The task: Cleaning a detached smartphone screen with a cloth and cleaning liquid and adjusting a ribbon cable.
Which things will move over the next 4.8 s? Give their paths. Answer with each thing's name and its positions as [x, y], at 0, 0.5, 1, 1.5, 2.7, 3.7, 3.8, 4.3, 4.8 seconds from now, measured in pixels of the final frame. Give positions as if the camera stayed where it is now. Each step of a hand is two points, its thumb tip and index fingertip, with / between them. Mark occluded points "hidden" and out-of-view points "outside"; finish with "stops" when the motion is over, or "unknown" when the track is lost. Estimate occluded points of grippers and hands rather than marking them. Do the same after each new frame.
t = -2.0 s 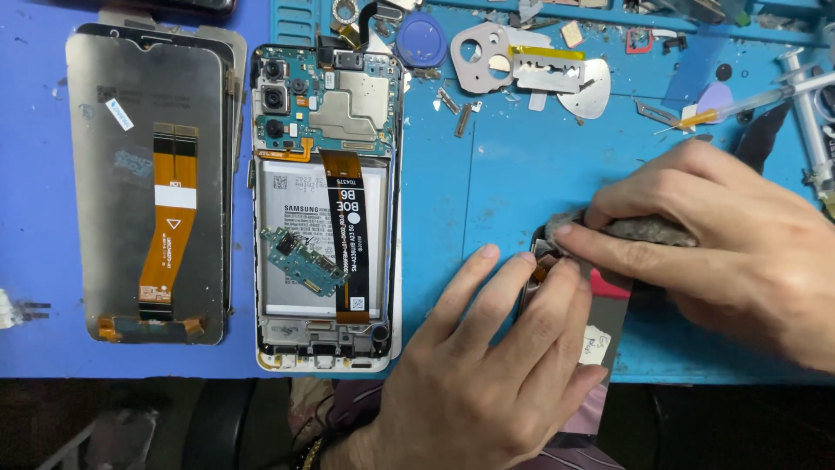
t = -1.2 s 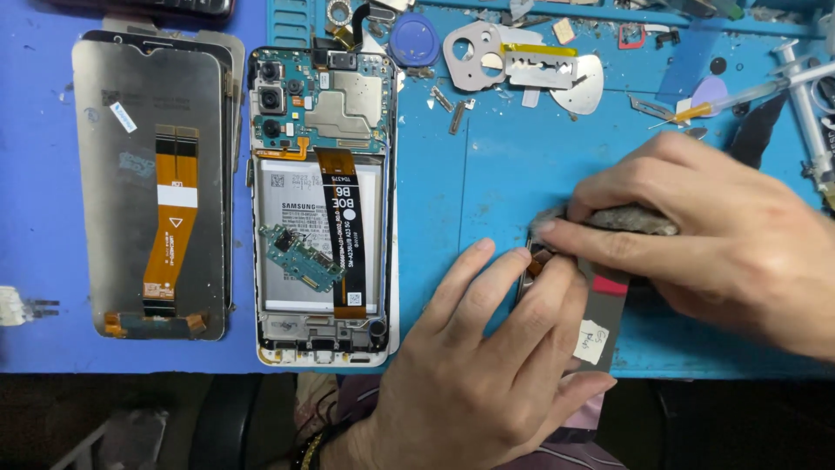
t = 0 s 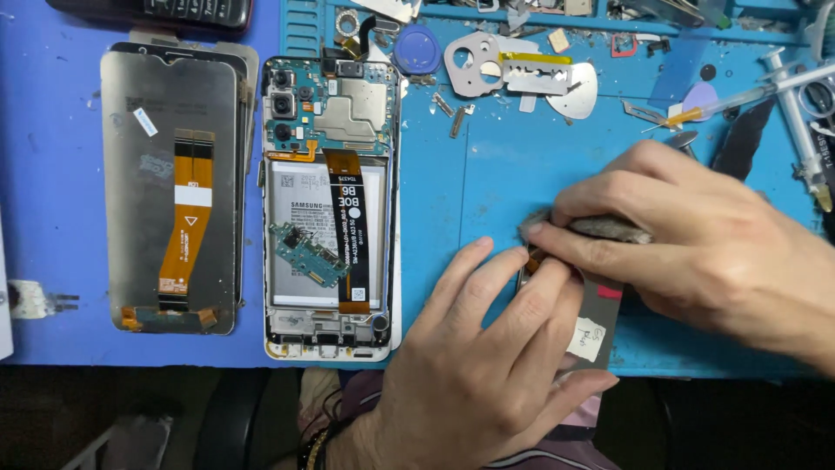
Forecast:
gray cleaning cloth: [605, 230] [727, 173] [665, 232] [667, 236] [665, 241] [684, 240] [688, 246] [711, 245] [774, 249]
left hand: [611, 374]/[582, 273] [609, 377]/[581, 278] [610, 375]/[584, 277] [616, 377]/[586, 277] [623, 380]/[594, 282] [628, 387]/[597, 283] stops
right hand: [611, 270]/[535, 231] [695, 204]/[627, 170] [670, 280]/[592, 236] [680, 276]/[601, 231] [668, 275]/[610, 232] [703, 293]/[623, 236] [693, 289]/[630, 243] [704, 285]/[646, 247] [754, 291]/[676, 237]

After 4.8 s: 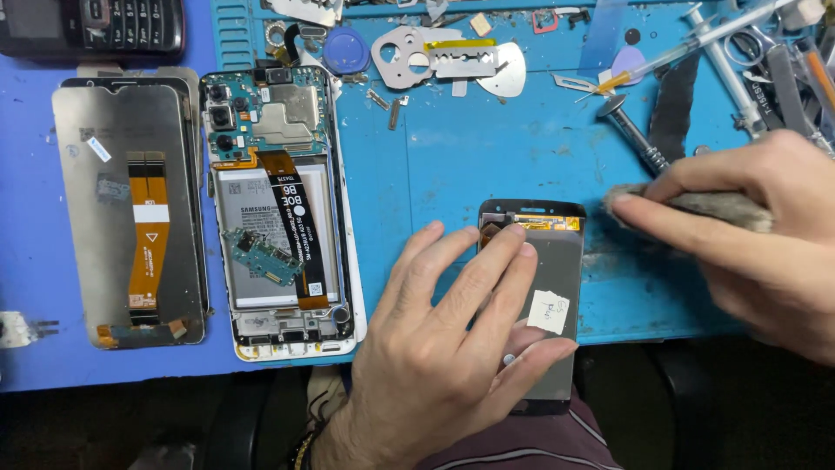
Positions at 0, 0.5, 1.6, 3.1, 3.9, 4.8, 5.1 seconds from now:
detached black smartphone screen: [544, 305] [544, 305] [544, 305] [559, 318] [542, 299] stops
gray cleaning cloth: [711, 209] [640, 224] [827, 236] stops
scalpel with thin round metal handle: hidden hidden hidden [783, 263] [733, 298] [729, 323] [750, 326]
left hand: [568, 346]/[532, 256] [568, 343]/[530, 256] [642, 435]/[654, 280] [626, 416]/[597, 265] [609, 395]/[593, 262] [599, 392]/[590, 266] [600, 395]/[591, 268]
right hand: [689, 246]/[607, 205] [634, 255]/[569, 207] outside [691, 229]/[785, 228] [631, 247]/[693, 269] [618, 236]/[673, 273] [646, 233]/[703, 261]

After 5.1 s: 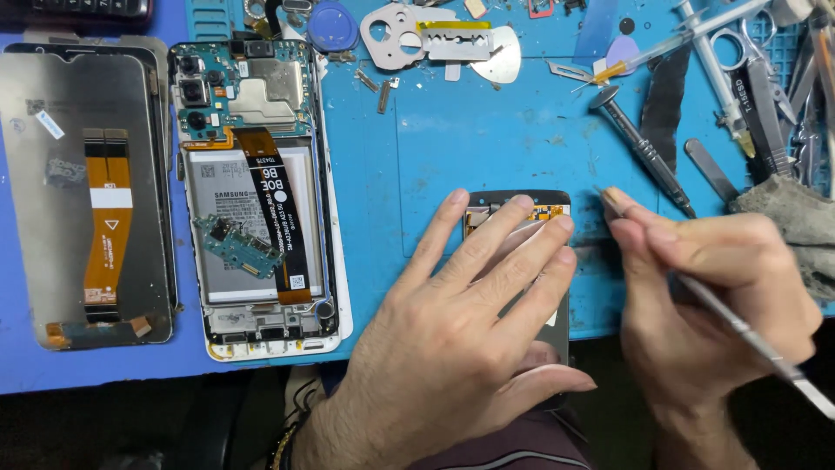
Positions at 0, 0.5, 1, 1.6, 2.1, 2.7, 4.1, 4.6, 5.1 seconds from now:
left hand: [583, 382]/[574, 255] [548, 344]/[530, 327] [529, 287]/[513, 253] [525, 253]/[512, 221] [539, 255]/[519, 185] [543, 257]/[522, 215] [537, 252]/[502, 154] [510, 261]/[492, 182] [518, 424]/[529, 399]

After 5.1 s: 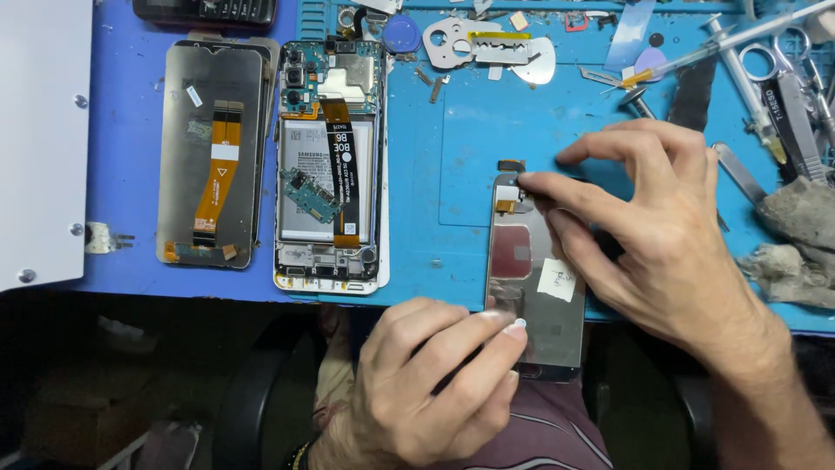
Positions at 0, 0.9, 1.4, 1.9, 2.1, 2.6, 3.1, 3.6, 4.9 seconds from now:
detached black smartphone screen: [536, 277] [536, 277] [527, 258] [544, 244] [711, 217] [564, 216] [653, 246] [649, 240] [563, 223]
left hand: [511, 355]/[520, 323] [415, 373]/[404, 344] [467, 368]/[480, 368] [532, 421]/[506, 429] [528, 405]/[529, 353] [571, 313]/[575, 308] [554, 350]/[547, 202] [548, 296]/[524, 277] [446, 209]/[450, 163]
right hand: [555, 217]/[529, 182] [572, 211]/[540, 182] [706, 324]/[699, 305] [610, 380]/[631, 330] [739, 365]/[762, 354] [592, 340]/[690, 223] [660, 283]/[784, 213] [705, 234]/[783, 238] [594, 287]/[565, 206]

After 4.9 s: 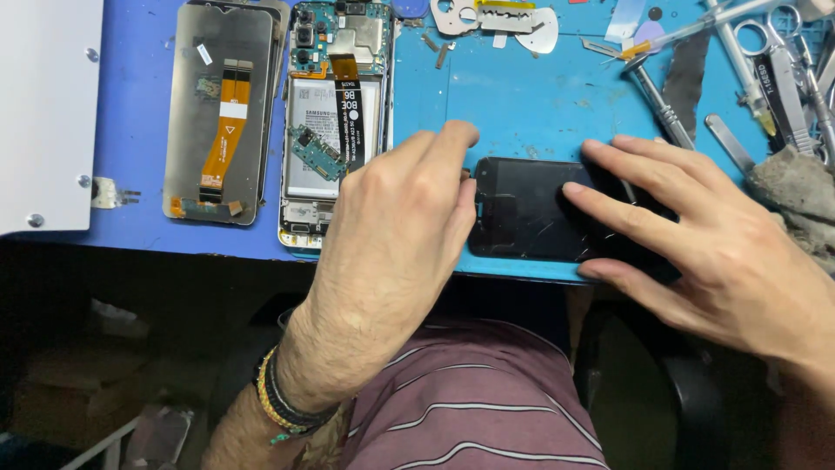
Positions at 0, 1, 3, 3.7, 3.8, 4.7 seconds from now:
detached black smartphone screen: [568, 211] [568, 195] stops
gray cleaning cloth: hidden hidden [717, 388] [363, 336] [319, 363] [226, 349]
left hand: [461, 189]/[469, 142] [498, 225]/[520, 162] [667, 394]/[681, 318] [366, 351]/[376, 306] [345, 361]/[349, 340] [196, 348]/[258, 335]
right hand: [597, 272]/[572, 192] [622, 265]/[637, 188] [726, 369]/[729, 343] [471, 270]/[441, 238] [420, 203]/[393, 156] unknown

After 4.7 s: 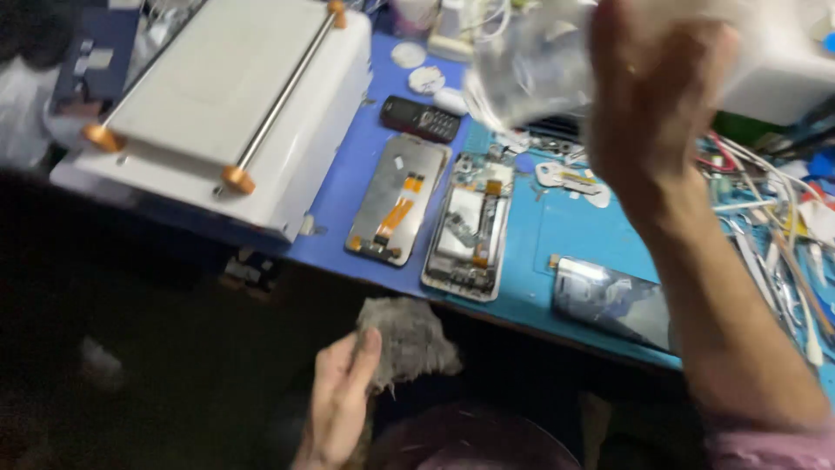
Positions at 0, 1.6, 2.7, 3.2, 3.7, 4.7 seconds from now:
gray cleaning cloth: [407, 339] [359, 327] [646, 301] [692, 405] [766, 372] [744, 267]
left hand: [374, 339]/[403, 344] [332, 334]/[360, 358] [631, 370]/[607, 280] [673, 399]/[671, 380] [686, 366]/[698, 355] [702, 341]/[717, 232]

